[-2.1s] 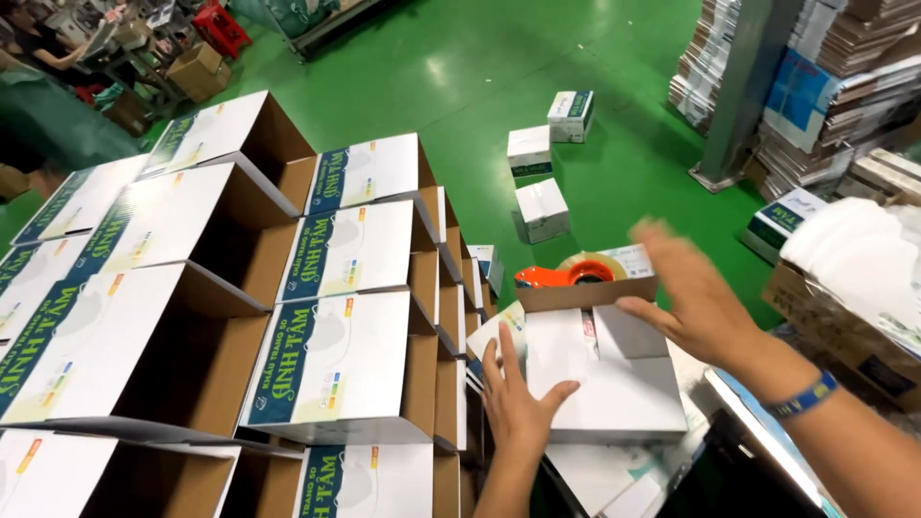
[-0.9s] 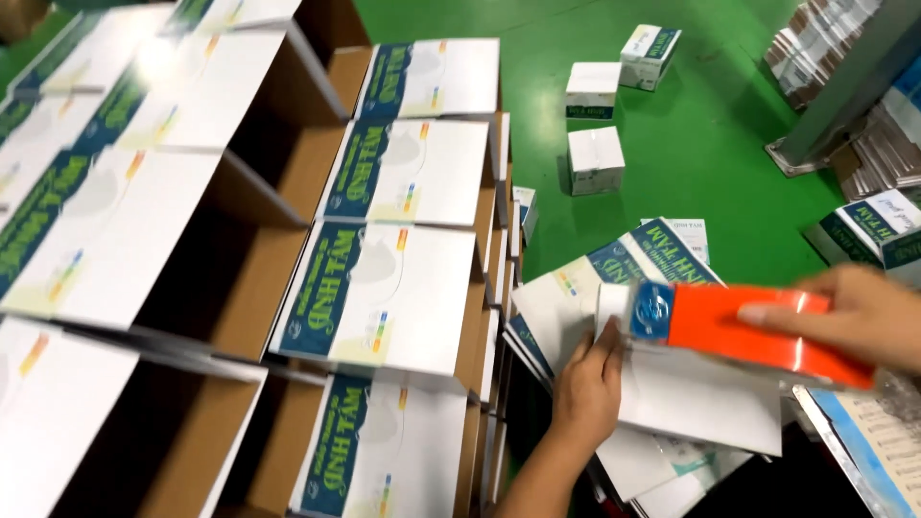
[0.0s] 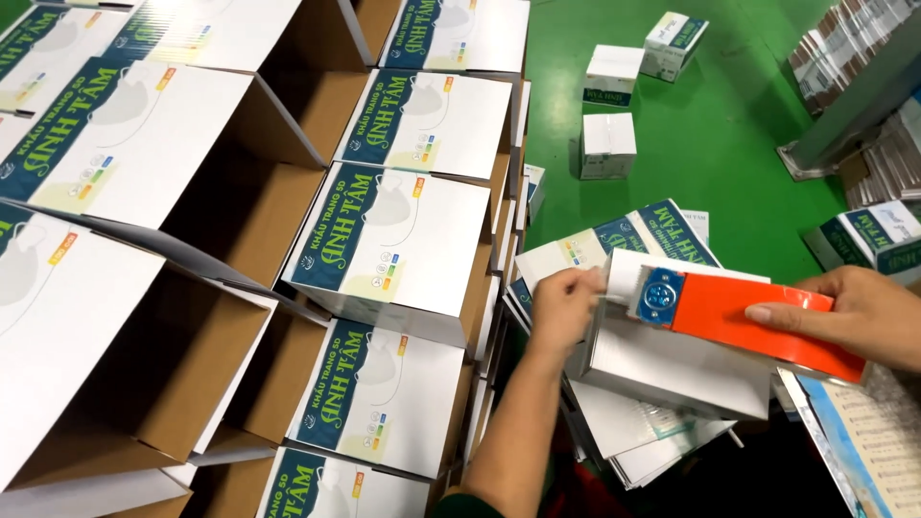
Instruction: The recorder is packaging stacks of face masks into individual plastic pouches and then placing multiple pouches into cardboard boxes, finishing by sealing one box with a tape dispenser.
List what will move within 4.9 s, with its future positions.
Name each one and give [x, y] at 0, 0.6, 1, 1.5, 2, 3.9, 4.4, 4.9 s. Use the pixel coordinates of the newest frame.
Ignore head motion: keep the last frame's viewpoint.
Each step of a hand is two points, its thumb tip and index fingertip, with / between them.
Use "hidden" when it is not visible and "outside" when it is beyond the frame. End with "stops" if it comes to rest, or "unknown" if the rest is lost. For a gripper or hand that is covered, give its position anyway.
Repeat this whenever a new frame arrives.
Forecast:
white printed cardboard box: [679, 342] [690, 336] [687, 337] [678, 320] [678, 316] [782, 251] [766, 133] [766, 133]
orange tape dispenser: [748, 322] [738, 312] [729, 317] [796, 360] [845, 391] [701, 252] stops
white printed cardboard box: [391, 245] [391, 245] [391, 245] [391, 245] [391, 245] [391, 245] [406, 218] [617, 263]
left hand: [597, 271]/[604, 287] [599, 300]/[582, 290] [614, 299]/[587, 255] [613, 296]/[587, 254] [614, 292]/[595, 253] [694, 211]/[699, 166] [480, 243]/[483, 229] [529, 326]/[529, 296]
right hand: [758, 314]/[784, 329] [710, 294]/[760, 306] [708, 298]/[770, 323] unknown

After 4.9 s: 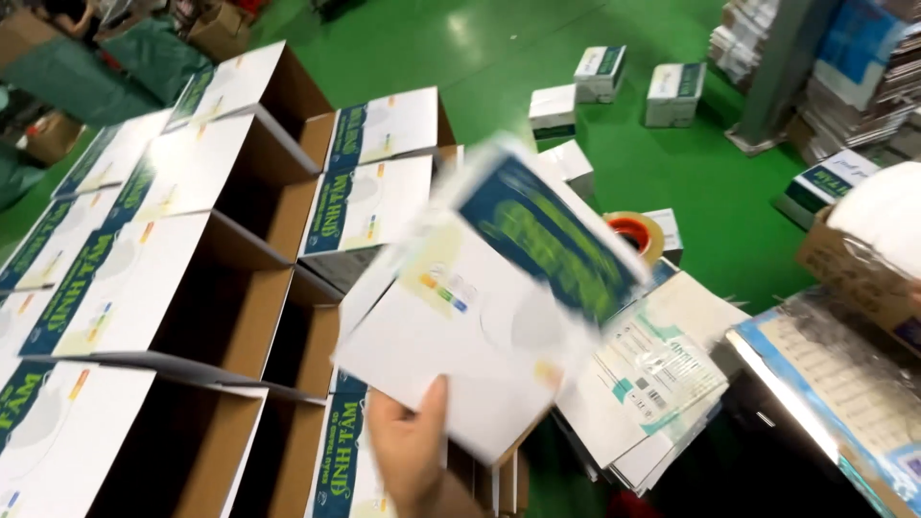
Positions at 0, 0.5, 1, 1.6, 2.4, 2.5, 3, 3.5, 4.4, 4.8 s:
white printed cardboard box: [489, 302] [605, 346] [582, 348] [583, 339] [586, 327] stops
left hand: [442, 381]/[437, 353] [616, 438]/[661, 405] [642, 411]/[625, 362] outside [912, 460]/outside [856, 466]/[905, 414] [892, 449]/[905, 411] [905, 454]/[899, 439] outside outside
right hand: [852, 293]/[800, 237] [626, 319]/[633, 245] [712, 365]/[723, 284] outside outside outside [908, 481]/[910, 452] outside outside outside

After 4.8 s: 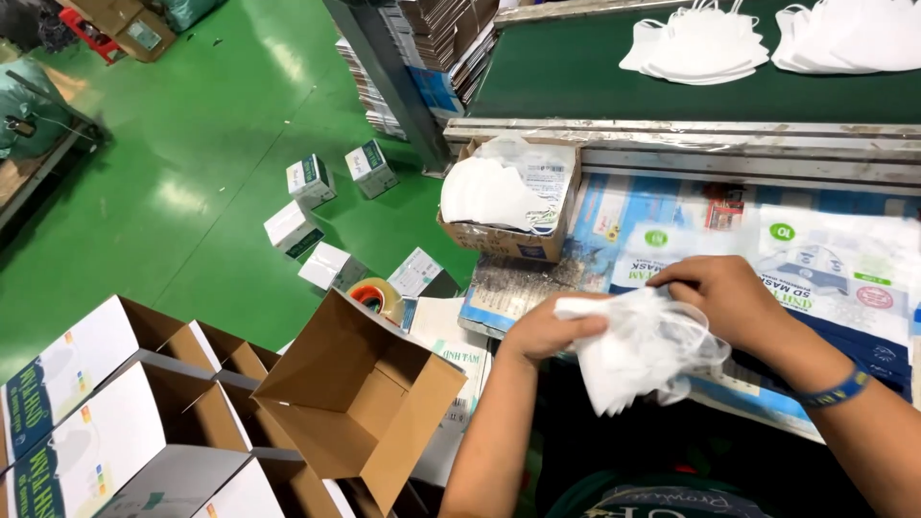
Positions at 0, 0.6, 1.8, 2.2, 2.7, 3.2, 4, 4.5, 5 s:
stack of white face masks: [640, 348] [617, 321] hidden hidden hidden hidden hidden hidden hidden
white and blue plastic pouch: [676, 266] [711, 292] [707, 400] [658, 280] [649, 254] stops
stack of white face masks: hidden [855, 44] [855, 44] [855, 44] [855, 44] [835, 95] [642, 349] [576, 319] [784, 440]
white and blue plastic pouch: [835, 288] [835, 288] [835, 288] [835, 288] [835, 288] [835, 288] [835, 288] [815, 295] [826, 286]
left hand: [607, 328]/[625, 306] [617, 294]/[618, 291] [679, 394]/[669, 383] [655, 233]/[651, 223] [738, 112]/[711, 95] [813, 116]/[782, 84] [611, 346]/[595, 296] [556, 329]/[541, 326] [774, 442]/[778, 415]
right hand: [676, 286]/[657, 280] [643, 343]/[635, 298] [719, 390]/[722, 390] [739, 242]/[755, 206] [836, 113]/[879, 80] [862, 113]/outside [640, 358]/[632, 337] [816, 340]/[816, 326] [835, 327]/[843, 320]

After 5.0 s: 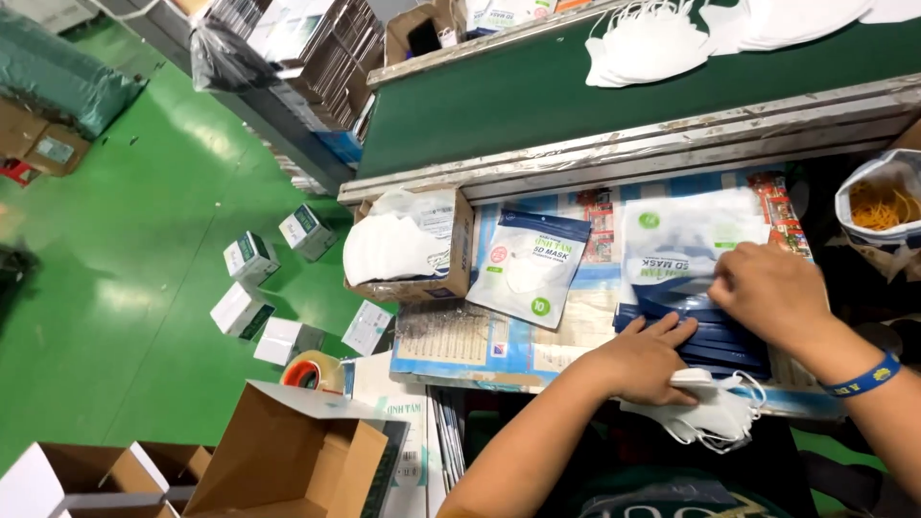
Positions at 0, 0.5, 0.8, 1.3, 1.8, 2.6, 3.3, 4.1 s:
stack of white face masks: [698, 407] [685, 349] [644, 312] [624, 293] hidden hidden hidden hidden
white and blue plastic pouch: [694, 256] [688, 248] [689, 254] [687, 270] [713, 450] [661, 406] [540, 257] [519, 246]
left hand: [693, 410]/[694, 382] [636, 326]/[649, 307] [635, 297]/[636, 283] [630, 304]/[655, 281] [675, 468]/[678, 455] [624, 387]/[613, 359] [541, 297]/[526, 261] [535, 315]/[520, 265]
right hand: [715, 290]/[720, 282] [708, 274]/[687, 263] [685, 288]/[680, 257] [651, 323]/[638, 278] [713, 450]/[700, 430] [683, 375]/[686, 370] [561, 281]/[596, 243] [556, 268]/[570, 210]

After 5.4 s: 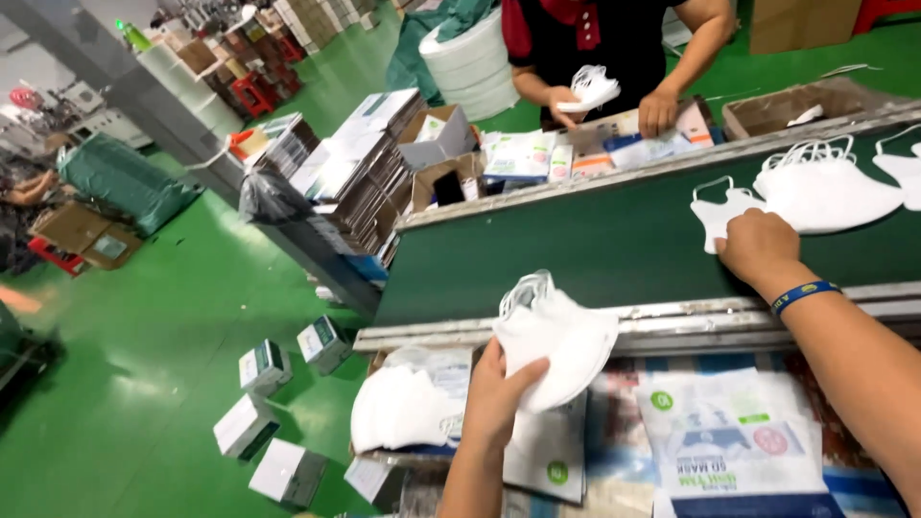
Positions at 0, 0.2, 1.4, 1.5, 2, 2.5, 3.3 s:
stack of white face masks: [555, 342] [570, 434] outside outside outside outside outside
white and blue plastic pouch: [734, 453] [734, 453] [734, 453] [734, 453] [734, 453] [707, 448] [746, 461]
single white face mask: [724, 216] [706, 209] hidden hidden hidden hidden hidden
left hand: [545, 364]/[527, 324] [557, 454]/[535, 400] outside/[530, 512] outside/[515, 498] outside/[505, 500] outside/[535, 516] outside/[722, 509]
right hand: [717, 242]/[736, 237] [696, 242]/[715, 236] outside/[571, 517] outside/[567, 489] outside [759, 508]/[744, 485] [727, 467]/[702, 452]

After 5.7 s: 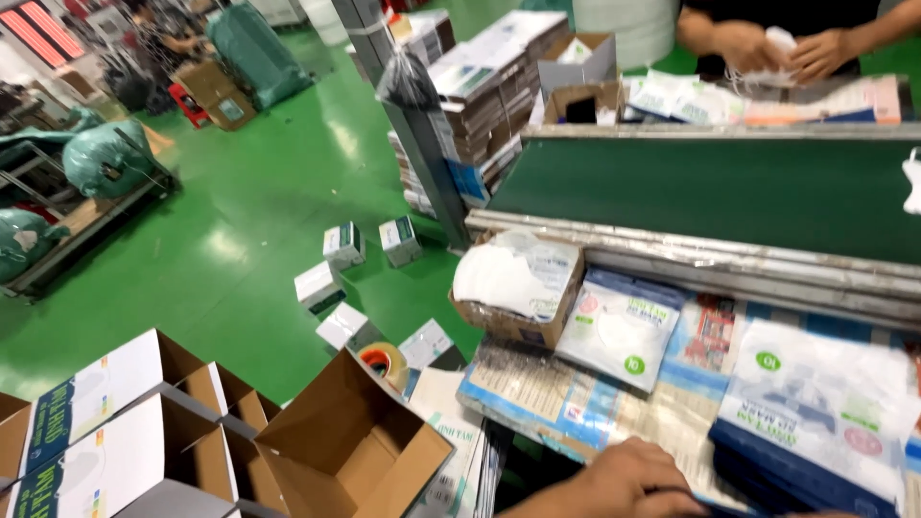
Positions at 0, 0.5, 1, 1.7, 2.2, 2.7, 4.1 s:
white and blue plastic pouch: [719, 509] [631, 314] [674, 295] [674, 295] [674, 295] [674, 295] hidden
stack of white face masks: [912, 181] [912, 181] [912, 181] [912, 181] [912, 181] [912, 181] [834, 192]
left hand: [681, 501]/[672, 496] [657, 342]/[647, 302] [614, 396]/[619, 365] [643, 408]/[714, 393] [638, 405]/[705, 392] [647, 422]/[706, 398] [793, 197]/[761, 189]

